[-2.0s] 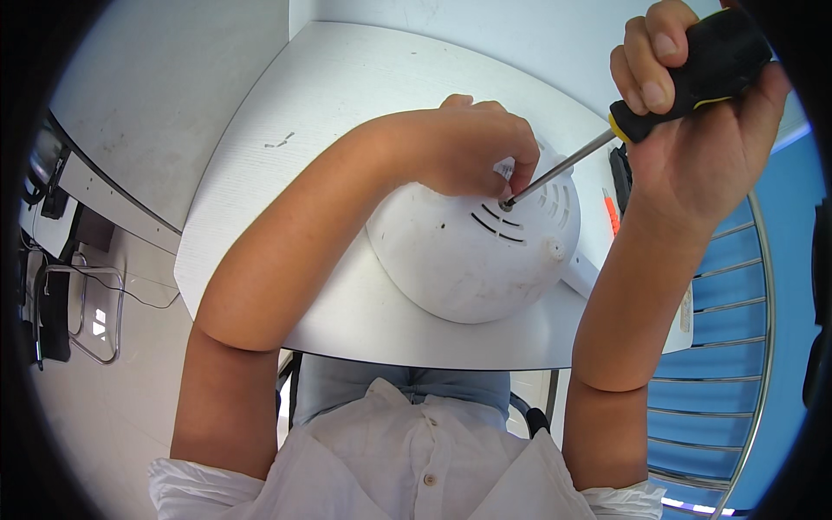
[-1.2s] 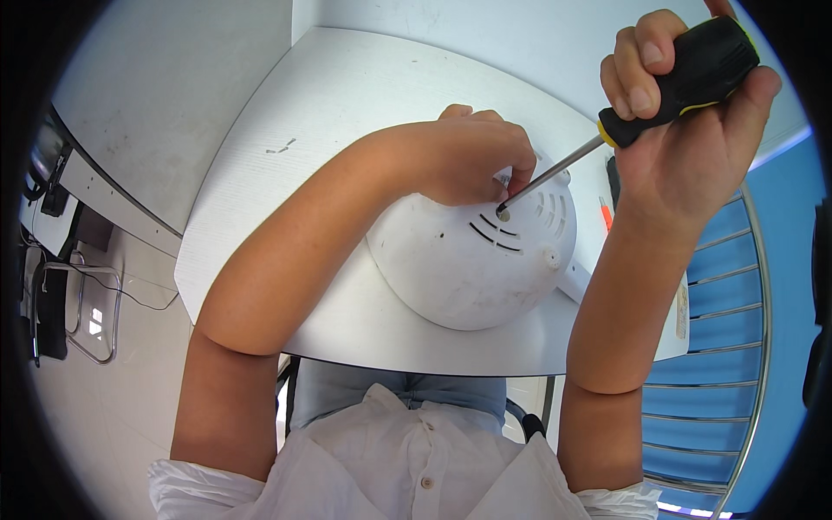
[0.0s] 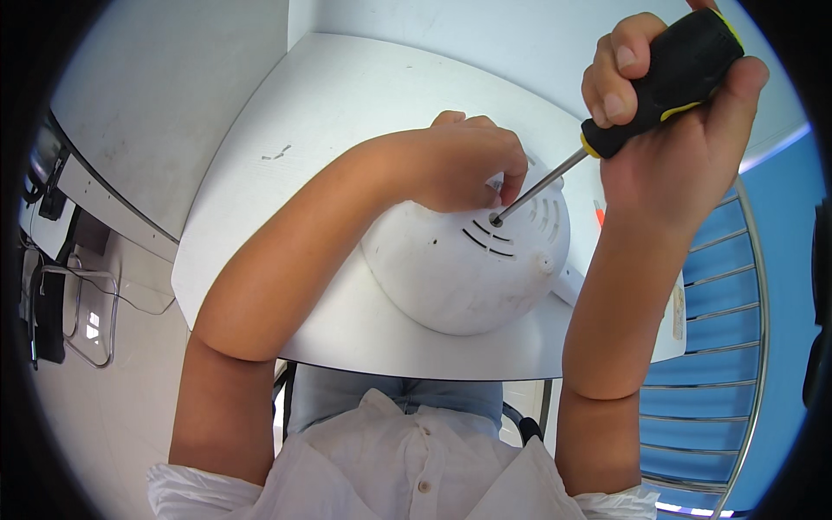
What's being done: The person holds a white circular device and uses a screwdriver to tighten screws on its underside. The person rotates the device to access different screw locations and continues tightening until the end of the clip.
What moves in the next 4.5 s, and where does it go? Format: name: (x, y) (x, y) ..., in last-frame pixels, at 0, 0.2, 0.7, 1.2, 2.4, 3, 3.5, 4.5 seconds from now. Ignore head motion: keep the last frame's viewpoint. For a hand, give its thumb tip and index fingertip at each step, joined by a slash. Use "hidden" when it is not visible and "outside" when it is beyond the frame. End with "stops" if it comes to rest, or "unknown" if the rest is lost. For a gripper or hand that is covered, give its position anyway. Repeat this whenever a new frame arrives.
left hand: (485, 199)/(492, 194) (485, 201)/(495, 199) (486, 201)/(491, 200) (489, 201)/(493, 200) (491, 205)/(496, 201) (487, 200)/(499, 201) (488, 203)/(494, 202) (487, 214)/(490, 217)
right hand: (751, 75)/outside (760, 83)/outside (759, 83)/outside (746, 66)/outside (756, 80)/(669, 10) (762, 90)/(669, 2) (774, 106)/(678, 1) (787, 122)/outside

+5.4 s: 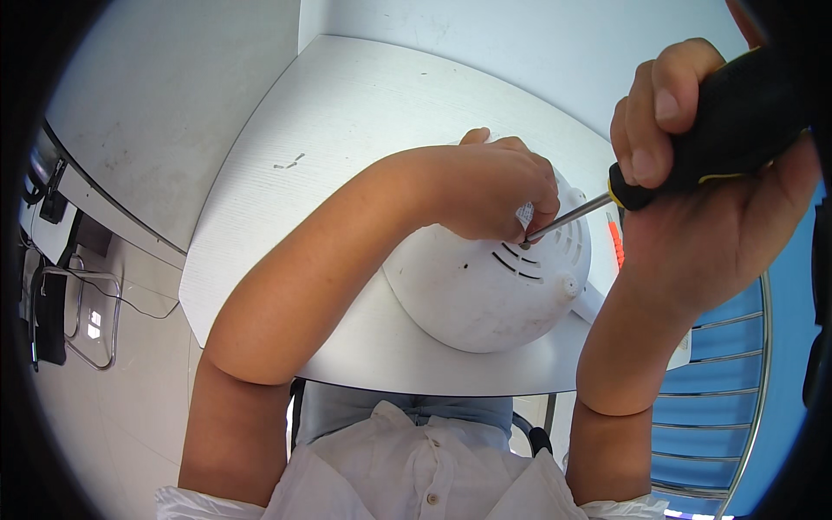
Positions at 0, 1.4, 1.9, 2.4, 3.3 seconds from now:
black and yellow screwdriver: (690, 149) (670, 108) (685, 129) (681, 126) (662, 108)

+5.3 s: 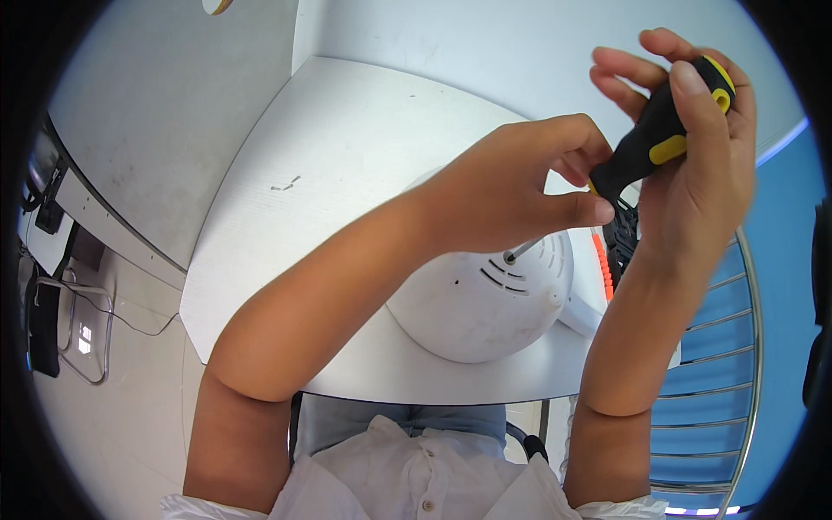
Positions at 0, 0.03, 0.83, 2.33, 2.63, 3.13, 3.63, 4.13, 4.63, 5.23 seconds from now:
black and yellow screwdriver: (653, 140) (656, 144) (650, 127) (670, 144) (669, 147) (667, 159) (687, 163) (676, 151) (677, 154) (664, 141)
left hand: (609, 230)/(605, 174) (615, 229)/(608, 171) (620, 185)/(615, 176) (624, 198)/(615, 171) (630, 180)/(617, 171) (618, 184)/(614, 173) (657, 209)/(639, 166) (658, 175)/(642, 153) (660, 177)/(634, 166) (645, 186)/(624, 129)
right hand: (690, 61)/(681, 39) (688, 62)/(681, 41) (702, 80)/(664, 20) (741, 110)/(704, 38) (752, 105)/(719, 57) (745, 136)/(698, 49) (731, 172)/(723, 96) (715, 187)/(716, 102) (709, 170)/(718, 90) (680, 151)/(705, 89)

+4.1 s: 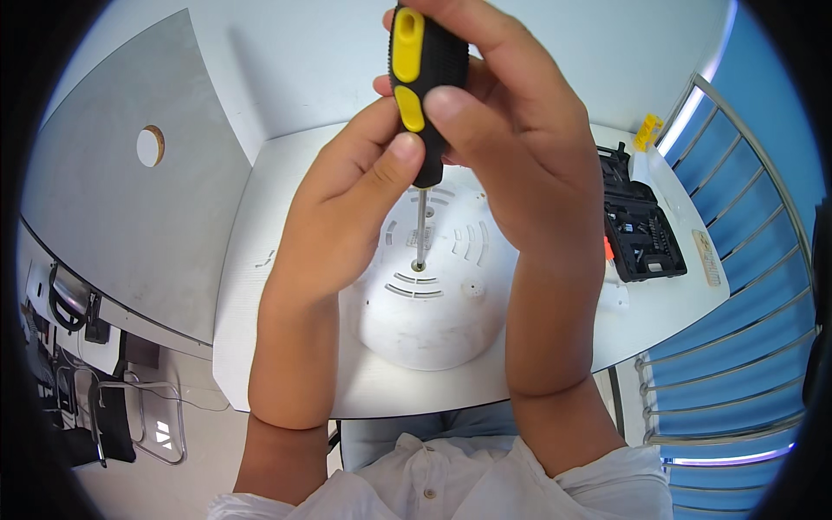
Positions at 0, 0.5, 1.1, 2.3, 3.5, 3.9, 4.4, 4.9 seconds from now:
black and yellow screwdriver: (425, 97) (432, 97) (446, 87) (428, 93) (457, 98) (481, 97) (501, 106) (506, 101)
left hand: (423, 135)/(451, 112) (414, 140)/(447, 131) (442, 150)/(427, 101) (446, 179)/(437, 145) (439, 156)/(451, 131) (475, 174)/(468, 146) (489, 177)/(456, 152) (488, 188)/(465, 162)
right hand: (441, 105)/(430, 2) (434, 91)/outside (443, 88)/outside (448, 102)/(422, 3) (470, 87)/outside (517, 90)/outside (532, 68)/outside (524, 92)/(555, 19)

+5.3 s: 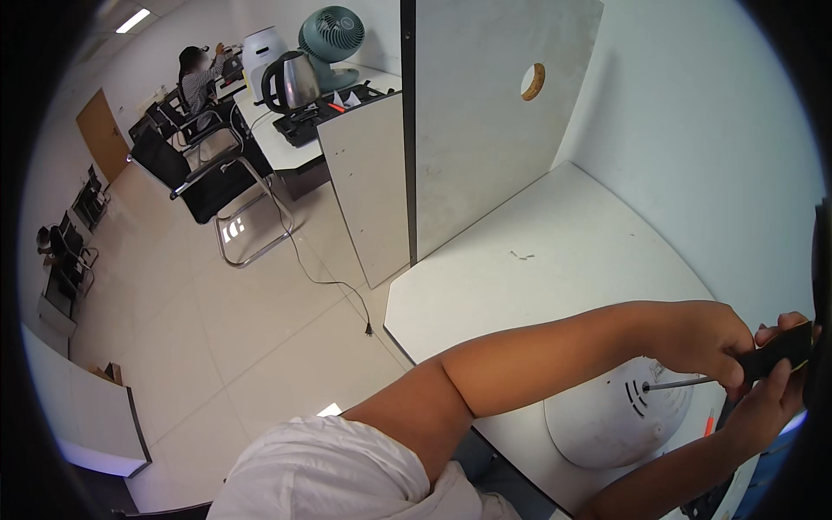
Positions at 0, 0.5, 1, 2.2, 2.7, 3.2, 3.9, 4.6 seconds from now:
left hand: (723, 400)/(721, 385) (727, 383)/(731, 357) (730, 391)/(737, 364) (728, 385)/(736, 358) (727, 390)/(733, 364) (722, 384)/(728, 361) (722, 389)/(720, 369) (720, 386)/(718, 367)

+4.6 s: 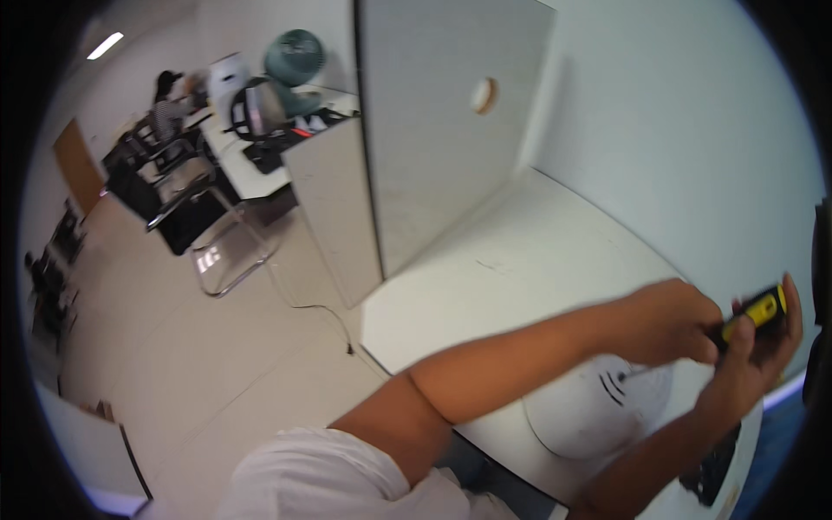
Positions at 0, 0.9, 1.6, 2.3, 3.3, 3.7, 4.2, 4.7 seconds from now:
black and yellow screwdriver: (744, 322) (734, 303) (739, 303) (740, 303) (739, 304) (731, 326) (737, 331) (732, 309)
left hand: (695, 359)/(691, 342) (710, 341)/(707, 327) (704, 343)/(705, 334) (709, 349)/(706, 324) (695, 343)/(700, 335) (692, 364)/(696, 354) (699, 369)/(692, 346) (697, 343)/(702, 348)
right hand: (749, 316)/(782, 279) (752, 297)/(783, 247) (747, 302)/(783, 249) (750, 307)/(782, 255) (750, 303)/(777, 253) (773, 332)/(785, 268) (765, 304)/(782, 280) (760, 313)/(775, 253)

